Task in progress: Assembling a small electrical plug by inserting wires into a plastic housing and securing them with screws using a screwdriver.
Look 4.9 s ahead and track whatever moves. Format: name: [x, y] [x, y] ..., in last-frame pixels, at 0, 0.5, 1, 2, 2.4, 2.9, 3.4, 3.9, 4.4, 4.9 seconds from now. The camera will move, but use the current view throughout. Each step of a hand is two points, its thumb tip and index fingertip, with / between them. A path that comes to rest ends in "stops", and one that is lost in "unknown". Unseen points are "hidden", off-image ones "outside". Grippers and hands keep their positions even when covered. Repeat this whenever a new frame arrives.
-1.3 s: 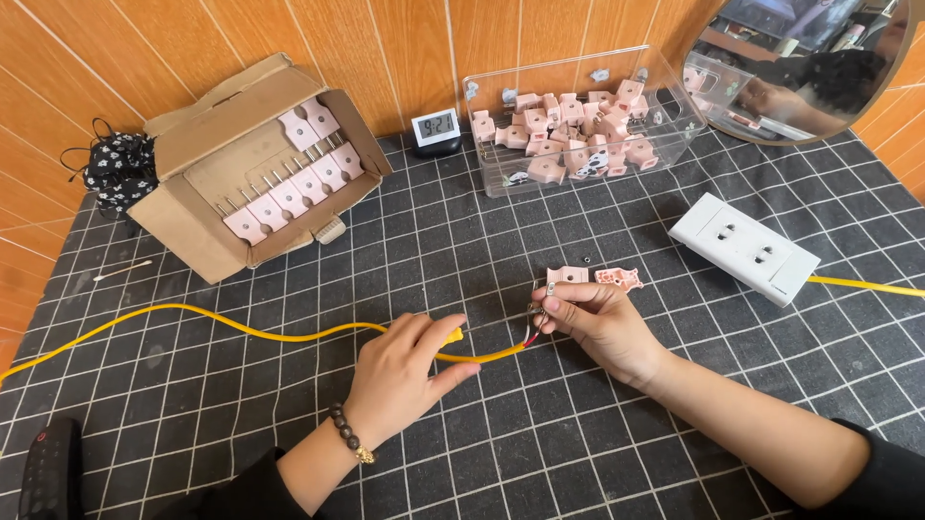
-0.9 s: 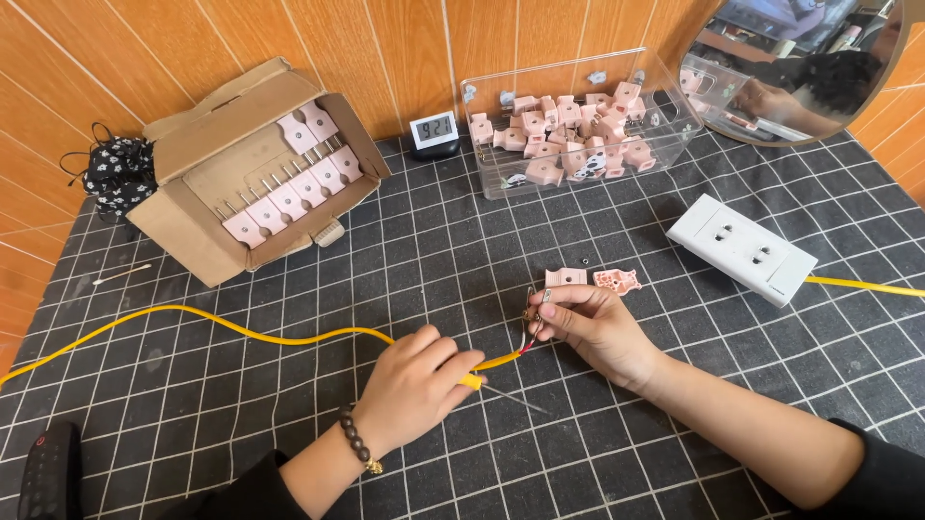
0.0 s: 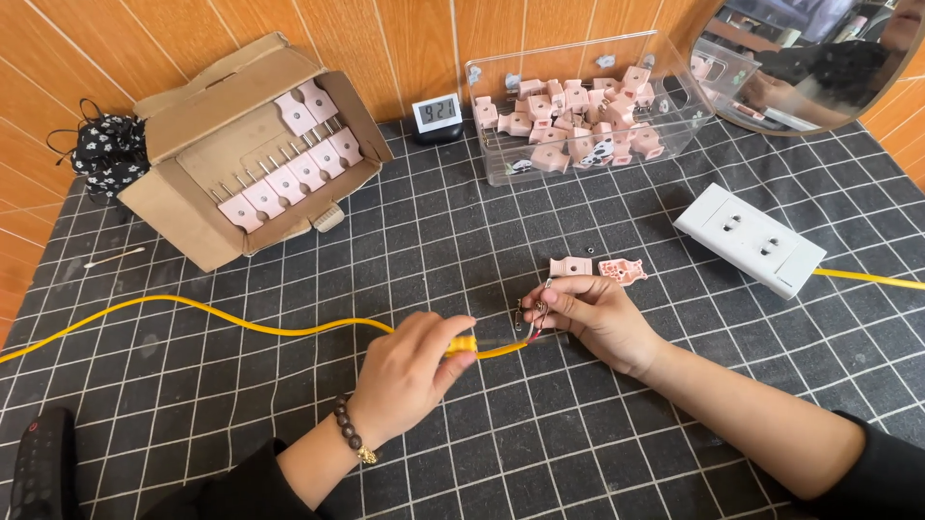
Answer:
yellow-handled screwdriver: [465, 344] [458, 318] [460, 319] [455, 322] [455, 324] [451, 333] [465, 372] [461, 381] [421, 319] [471, 435]
yellow cable with stripped end: [275, 331] [275, 330] [278, 331] [282, 330] [277, 333] [265, 336] [266, 338] [267, 341] [243, 318] [241, 302]
metal plug prong: [545, 296] [547, 292] [545, 297] [545, 299] [543, 300] [542, 300] [553, 296] [551, 285] [534, 306] [510, 388]
left hand: [474, 357]/[469, 323] [449, 326]/[463, 309] [442, 327]/[462, 314] [446, 327]/[460, 310] [444, 326]/[457, 311] [437, 321]/[449, 316] [478, 363]/[473, 347] [471, 357]/[464, 362] [431, 321]/[435, 291] [491, 385]/[513, 371]
right hand: [549, 297]/[533, 298] [552, 295]/[538, 291] [550, 297]/[538, 294] [538, 296]/[531, 297] [538, 295]/[532, 295] [538, 297]/[531, 295] [559, 291]/[548, 291] [556, 292]/[548, 284] [544, 298]/[536, 294] [515, 392]/[496, 377]

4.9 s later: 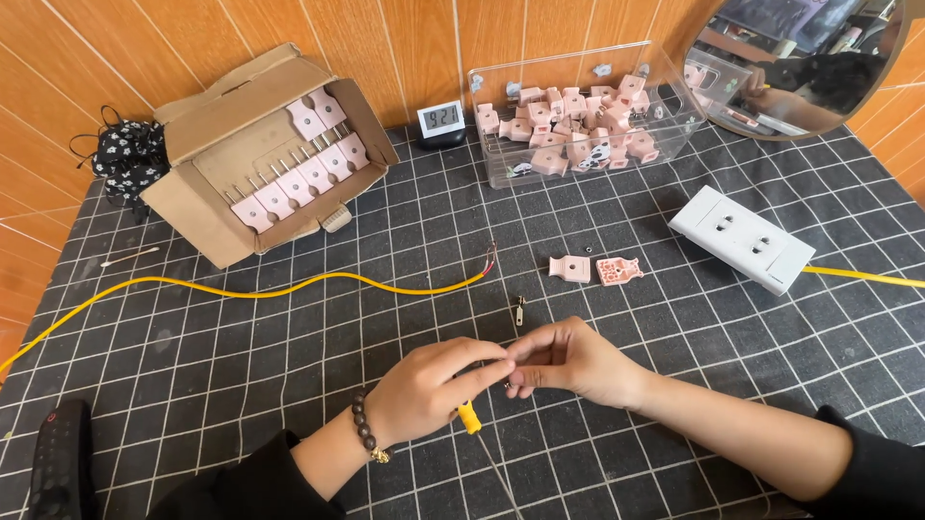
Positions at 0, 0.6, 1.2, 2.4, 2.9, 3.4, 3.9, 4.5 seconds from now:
yellow-handled screwdriver: [471, 422] [460, 383] [446, 382] [466, 366] [456, 317] [462, 321] [463, 325] [468, 335]
metal plug prong: [509, 378] [493, 354] [497, 356] [493, 354] [540, 279] [541, 284] [538, 286] [532, 289]
pink ribbed plug housing half: [619, 270] [602, 271] [561, 289] [516, 363] [552, 290] [550, 290] [547, 294] [547, 301]
left hand: [491, 376]/[511, 361] [478, 357]/[486, 350] [480, 362]/[485, 352] [487, 369]/[474, 345] [459, 336]/[446, 321] [458, 334]/[461, 321] [462, 340]/[458, 322] [472, 353]/[469, 321]
right hand: [513, 382]/[495, 369] [648, 294]/[611, 262] [552, 299]/[562, 307] [505, 367]/[514, 383] [540, 295]/[535, 304] [540, 296]/[540, 308] [539, 299]/[547, 317] [537, 307]/[545, 320]

